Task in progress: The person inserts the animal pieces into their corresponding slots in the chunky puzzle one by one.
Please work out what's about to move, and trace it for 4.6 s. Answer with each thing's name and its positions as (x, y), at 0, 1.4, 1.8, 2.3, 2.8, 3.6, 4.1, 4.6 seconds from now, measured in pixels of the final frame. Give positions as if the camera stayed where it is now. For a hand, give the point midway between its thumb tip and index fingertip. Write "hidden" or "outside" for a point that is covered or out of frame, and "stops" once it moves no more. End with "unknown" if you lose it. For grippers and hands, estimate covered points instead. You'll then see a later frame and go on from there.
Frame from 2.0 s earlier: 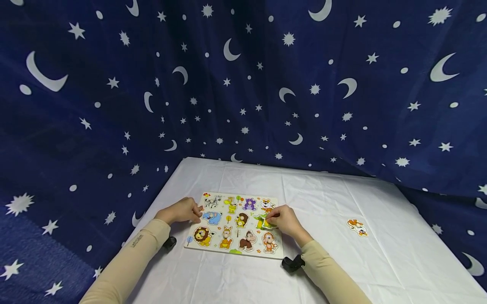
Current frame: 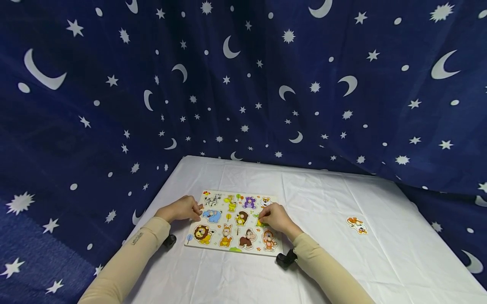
right hand: (265, 222) (293, 223) (308, 222) (325, 221) (346, 218) (361, 220) (363, 223) (365, 225)

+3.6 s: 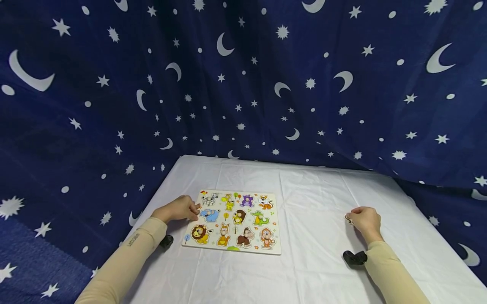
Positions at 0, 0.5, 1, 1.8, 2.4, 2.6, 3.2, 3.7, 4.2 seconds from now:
orange tiger puzzle piece: (349, 220) (350, 219) (350, 219) (345, 218) (343, 220) (341, 219) (335, 219) (330, 219) (322, 216)
right hand: (359, 216) (361, 220) (362, 221) (359, 219) (355, 219) (352, 219) (343, 219) (338, 218) (331, 217)

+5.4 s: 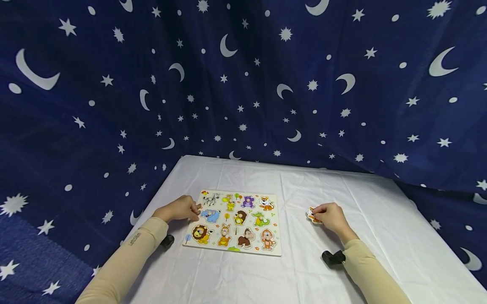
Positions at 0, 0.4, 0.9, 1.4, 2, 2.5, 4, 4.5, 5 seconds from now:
orange tiger puzzle piece: (314, 217) (311, 216) (306, 215) (302, 215) (298, 214) (295, 214) (283, 210) (278, 207) (272, 206)
right hand: (322, 218) (318, 217) (315, 216) (310, 216) (305, 216) (302, 215) (289, 210) (285, 208) (279, 207)

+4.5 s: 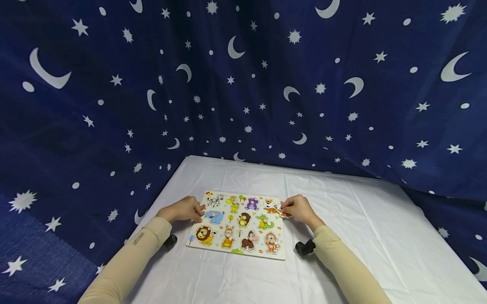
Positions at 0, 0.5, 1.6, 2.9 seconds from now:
orange tiger puzzle piece: (282, 210) (277, 209) (272, 208) (271, 209)
right hand: (289, 211) (283, 210) (277, 208) (273, 208)

